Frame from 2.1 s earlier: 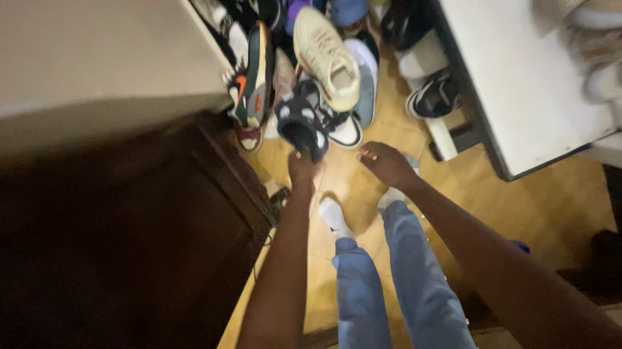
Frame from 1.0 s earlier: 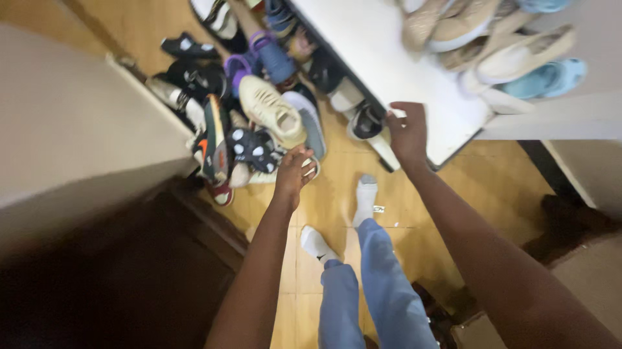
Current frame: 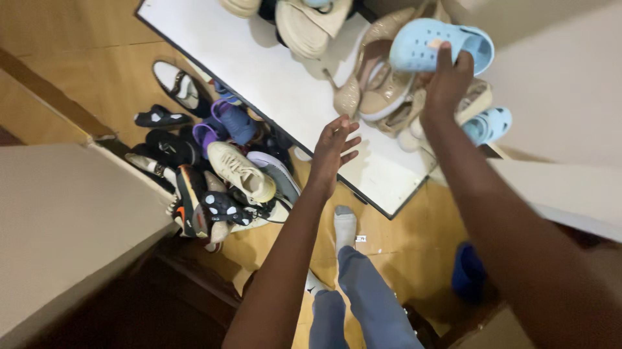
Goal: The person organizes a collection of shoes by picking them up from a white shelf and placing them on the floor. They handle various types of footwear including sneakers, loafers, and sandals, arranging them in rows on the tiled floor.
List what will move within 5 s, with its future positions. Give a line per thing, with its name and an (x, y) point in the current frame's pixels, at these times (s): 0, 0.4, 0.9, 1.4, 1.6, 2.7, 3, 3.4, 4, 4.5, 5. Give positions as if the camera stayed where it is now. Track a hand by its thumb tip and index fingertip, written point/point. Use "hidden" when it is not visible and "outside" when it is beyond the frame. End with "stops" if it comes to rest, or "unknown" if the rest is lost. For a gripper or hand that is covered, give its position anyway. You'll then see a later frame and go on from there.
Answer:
light blue clog: (440, 47) (292, 103) (208, 178) (207, 172) (209, 173) stops
light blue clog: hidden hidden hidden hidden hidden (296, 6) (240, 107) (236, 168) (234, 151) stops
shiny beige sneaker: (386, 89) (386, 89) (386, 89) (386, 89) (386, 89) (386, 89) (386, 89) (386, 89) (386, 89) (386, 89) (398, 68)
left hand: (343, 123)/(345, 118) (284, 138)/(279, 132) (211, 195)/(212, 194) (215, 185)/(207, 202) (216, 183)/(192, 201) (279, 105)/(253, 97) (262, 134)/(243, 123) (249, 176)/(237, 177) (247, 172)/(235, 169) (306, 149)/(303, 143) (330, 147)/(330, 144)
right hand: (444, 44)/(439, 53) (286, 115)/(296, 118) (221, 179)/(222, 173) (222, 175)/(224, 172) (231, 170)/(235, 167) (293, 38)/(297, 34) (241, 131)/(247, 127) (263, 199)/(261, 185) (283, 189)/(285, 183) (381, 116)/(386, 123) (367, 94)/(397, 98)

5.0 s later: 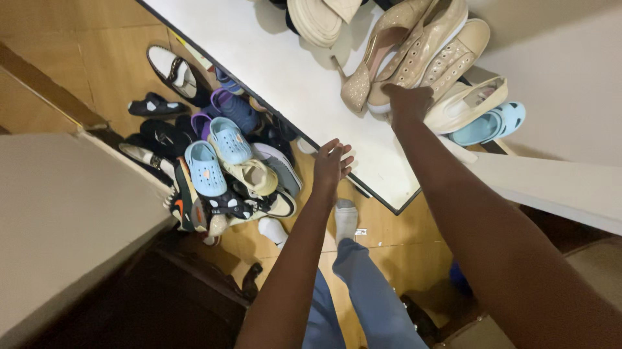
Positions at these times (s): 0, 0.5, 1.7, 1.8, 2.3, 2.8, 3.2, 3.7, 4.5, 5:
shiny beige sneaker: (420, 56) (354, 106) (271, 247) (271, 248) (275, 231) (268, 227) stops
shiny beige sneaker: (455, 60) (455, 60) (455, 60) (455, 60) (455, 60) (455, 60) (455, 60) (455, 60) (454, 59) (292, 147)
left hand: (340, 146)/(339, 141) (299, 167)/(305, 160) (273, 270)/(267, 271) (272, 273)/(266, 272) (283, 261)/(275, 258) (305, 266)/(299, 256) (333, 257)/(334, 243) (347, 203)/(343, 193) (372, 124)/(360, 116) (282, 184)/(283, 181)
right hand: (384, 86)/(417, 92) (335, 154)/(367, 147) (281, 260)/(284, 246) (284, 259)/(285, 245) (295, 238)/(301, 232) (333, 244)/(336, 241) (379, 233)/(382, 229) (376, 182)/(386, 165) (426, 103)/(411, 102) (341, 181)/(338, 166)

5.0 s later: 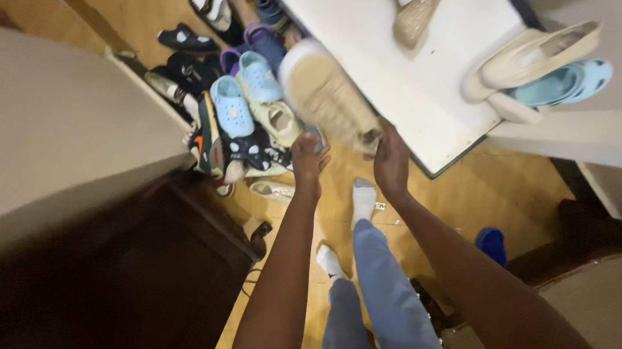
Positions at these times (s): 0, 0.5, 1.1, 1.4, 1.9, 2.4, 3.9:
shiny beige sneaker: (328, 97) (303, 203) (279, 195) (279, 190) stops
glittery gold high heel: (415, 21) (415, 21) (415, 21) (415, 21) (415, 21) (420, 2) (306, 189)
left hand: (311, 138)/(311, 136) (278, 219)/(276, 215) (283, 229)/(284, 223) (295, 214)/(295, 208) (343, 159)/(343, 152) (376, 88)/(375, 86) (307, 216)/(314, 213)
right hand: (383, 134)/(381, 118) (327, 214)/(328, 211) (292, 218)/(292, 213) (316, 209)/(316, 206) (380, 146)/(379, 143) (400, 48)/(396, 37) (317, 231)/(307, 228)

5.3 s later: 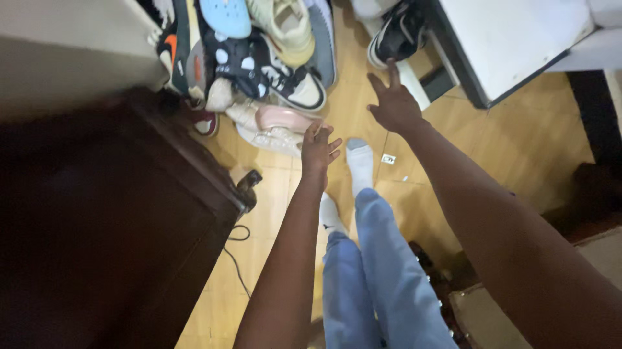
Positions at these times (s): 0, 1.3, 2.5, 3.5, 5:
black and white high-top sneaker: (398, 37) (316, 90) (256, 112) stops
white perforated slip-on shoe: (372, 7) (372, 7) (372, 7) (382, 9) (371, 129)
left hand: (327, 129)/(319, 122) (280, 115)/(284, 114) (287, 109)/(287, 106) (322, 70)/(322, 71) (356, 144)/(356, 141)
right hand: (369, 111)/(370, 75) (309, 102)/(301, 100) (335, 65)/(336, 65) (374, 28)/(378, 22) (394, 124)/(389, 121)

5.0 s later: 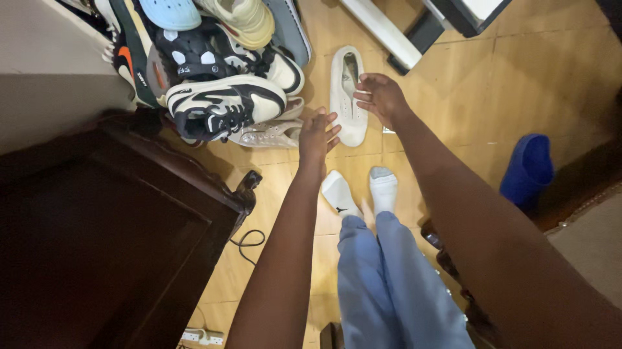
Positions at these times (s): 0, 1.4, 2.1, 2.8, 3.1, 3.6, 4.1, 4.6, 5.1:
white perforated slip-on shoe: (348, 95) (327, 101) (327, 101) (327, 101) (327, 101) (327, 101) (327, 101) (327, 101) hidden
white perforated slip-on shoe: hidden outside outside (335, 87) (335, 91) (332, 74) stops
left hand: (323, 113)/(325, 110) (285, 21)/(289, 23) (290, 41)/(295, 41) (303, 124)/(306, 121) (299, 108)/(301, 104) (282, 10)/(288, 10) outside outside (287, 13)/(281, 11)
right hand: (365, 81)/(361, 80) outside (334, 14)/outside (346, 150)/(342, 140) (343, 124)/(346, 113) outside outside outside (308, 29)/(306, 28)

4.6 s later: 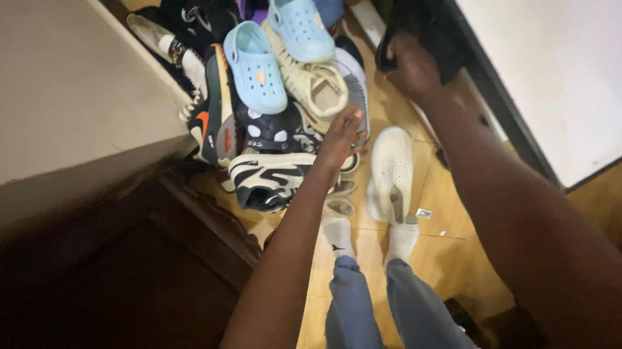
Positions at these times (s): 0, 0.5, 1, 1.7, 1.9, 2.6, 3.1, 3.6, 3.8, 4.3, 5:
black leather dress shoe: (413, 34) (411, 79) (391, 160) (375, 160) stops
black leather dress shoe: (446, 71) (446, 71) (446, 71) (446, 71) (446, 71) (440, 97) (379, 147) (213, 122) (197, 135) (227, 150) (226, 119)
left hand: (357, 115)/(355, 109) (380, 131)/(369, 121) (380, 172)/(372, 162) (386, 179)/(377, 167) (393, 156)/(386, 146) (391, 151)/(385, 140) (361, 181)/(349, 167) (271, 182)/(266, 171) (258, 168)/(258, 158) (279, 141)/(273, 134) (311, 31)/(280, 24)
right hand: (391, 75)/(394, 56) (402, 157)/(401, 158) (398, 227)/(390, 219) (427, 147)/(433, 147) (438, 121)/(445, 125) (428, 128)/(444, 119) (390, 202)/(404, 192) (292, 176)/(285, 142) (258, 175)/(240, 144) (305, 158)/(304, 142) (334, 16)/outside

